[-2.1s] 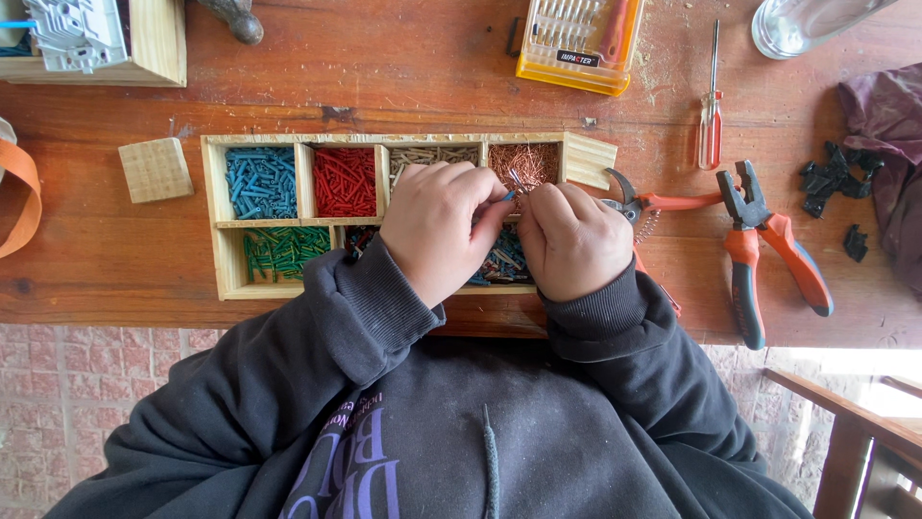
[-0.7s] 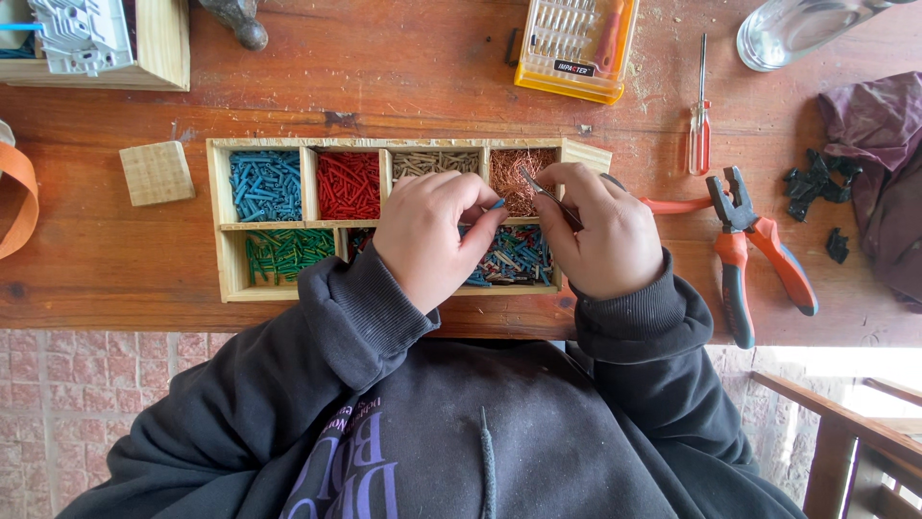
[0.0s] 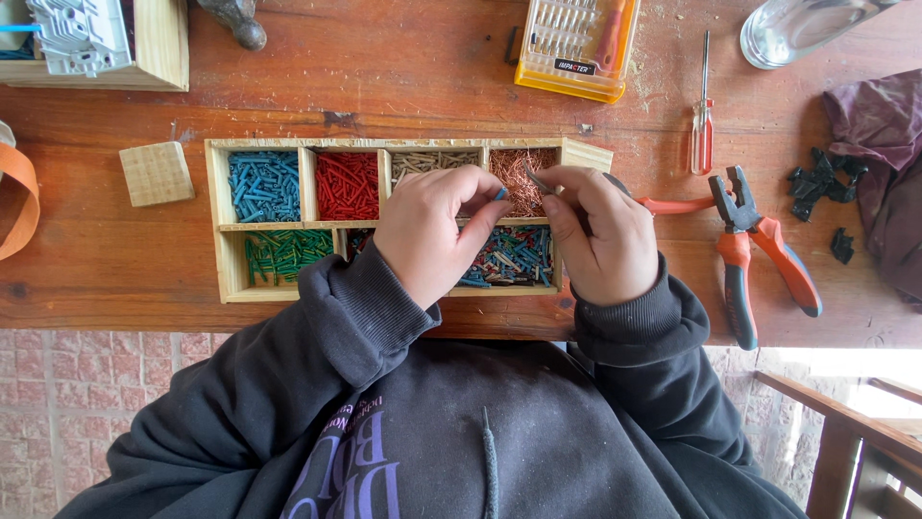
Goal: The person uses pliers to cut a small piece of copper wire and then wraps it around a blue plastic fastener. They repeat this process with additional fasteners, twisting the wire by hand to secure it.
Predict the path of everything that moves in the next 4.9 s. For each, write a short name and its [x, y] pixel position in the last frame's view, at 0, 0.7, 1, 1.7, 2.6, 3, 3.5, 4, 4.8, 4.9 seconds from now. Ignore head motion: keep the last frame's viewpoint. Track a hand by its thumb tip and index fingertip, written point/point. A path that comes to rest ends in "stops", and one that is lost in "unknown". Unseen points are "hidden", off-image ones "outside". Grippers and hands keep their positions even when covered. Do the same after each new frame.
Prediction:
metal tweezers: [555, 195] [554, 210] [546, 211] [545, 187] [528, 196] [540, 197] [533, 200] [542, 187] [536, 201] [533, 201]
left hand: [501, 198]/[503, 198] [511, 199]/[507, 196] [511, 203]/[512, 198] [503, 195]/[511, 185] [500, 200]/[515, 193] [503, 201]/[514, 192] [515, 200]/[521, 193] [509, 197]/[512, 189] stops
right hand: [549, 197]/[538, 171] [553, 207]/[539, 198] [543, 210]/[531, 200] [554, 194]/[545, 185] [539, 198]/[528, 189] [548, 199]/[537, 191] [545, 203]/[535, 196] [560, 196]/[550, 190] [546, 207]/[535, 192] [543, 205]/[530, 190]

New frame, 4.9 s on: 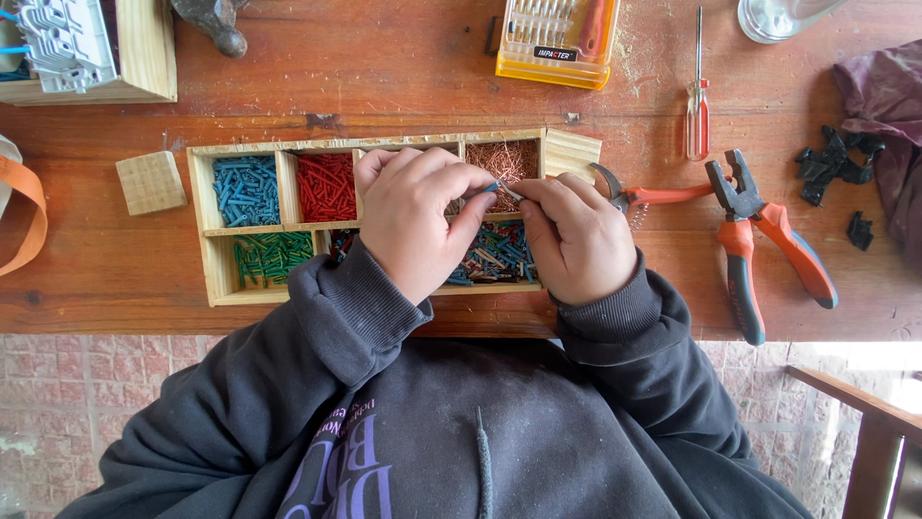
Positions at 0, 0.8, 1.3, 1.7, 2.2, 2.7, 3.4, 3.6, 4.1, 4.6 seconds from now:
metal tweezers: [516, 195] [528, 181] [511, 184] [531, 190] [515, 193] [515, 196] [517, 201] [518, 202] [519, 205] [505, 200]
left hand: [490, 192]/[492, 185] [477, 193]/[477, 188] [481, 190]/[494, 179] [485, 191]/[491, 184] [491, 195]/[494, 189] [495, 190]/[495, 197] [509, 187]/[504, 189] [507, 186]/[507, 194] [495, 179]/[484, 173] [502, 183]/[491, 180]
right hand: [526, 199]/[512, 184] [542, 187]/[532, 179] [527, 193]/[519, 180] [534, 191]/[522, 173] [529, 199]/[518, 196] [535, 202]/[524, 200] [555, 202]/[523, 198] [569, 223]/[510, 192] [520, 215]/[516, 194] [513, 202]/[507, 198]

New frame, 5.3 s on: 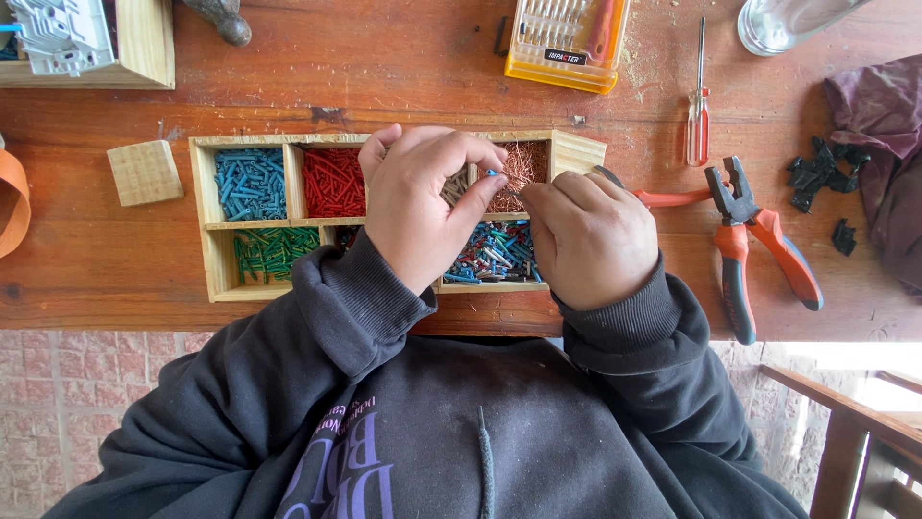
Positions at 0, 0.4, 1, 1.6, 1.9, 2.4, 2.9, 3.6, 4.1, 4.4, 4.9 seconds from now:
metal tweezers: [517, 190] [512, 181] [518, 186] [515, 185] [522, 187] [531, 181] [530, 188] [514, 195] [469, 232] [410, 254] [363, 260]
short blue insulated wire piece: [493, 173] [493, 173] [488, 169] [492, 175] [485, 166] [495, 175] [500, 205] [261, 184] hidden hidden hidden
left hand: [502, 171]/[496, 175] [507, 173]/[498, 171] [498, 172]/[491, 174] [502, 179]/[492, 175] [493, 169]/[483, 171] [488, 161]/[487, 168] [494, 192]/[494, 190] [251, 187]/[251, 180] [228, 188]/[223, 179] [179, 189]/[206, 182] [177, 188]/[206, 183]
right hand: [532, 198]/[524, 198] [522, 194]/[516, 180] [536, 201]/[525, 194] [529, 194]/[521, 194] [538, 202]/[527, 195] [542, 196]/[535, 183] [545, 197]/[535, 198] [519, 196]/[514, 188] [467, 234]/[459, 220] [413, 259]/[403, 247] [382, 264]/[366, 261]

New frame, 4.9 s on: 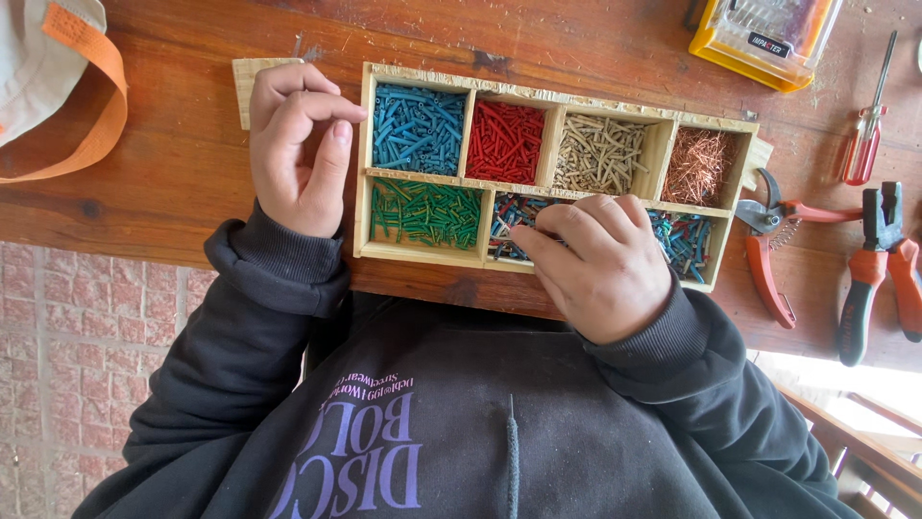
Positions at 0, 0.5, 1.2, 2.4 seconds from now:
metal tweezers: [511, 231] [507, 225] [603, 242] [533, 141]
left hand: [338, 118]/[361, 117] [323, 116]/[351, 120] [568, 260]/[570, 222] [328, 182]/[352, 172]
right hand: [533, 238]/[515, 232] [536, 225]/[515, 228] [618, 241]/[614, 237] [542, 147]/[536, 118]

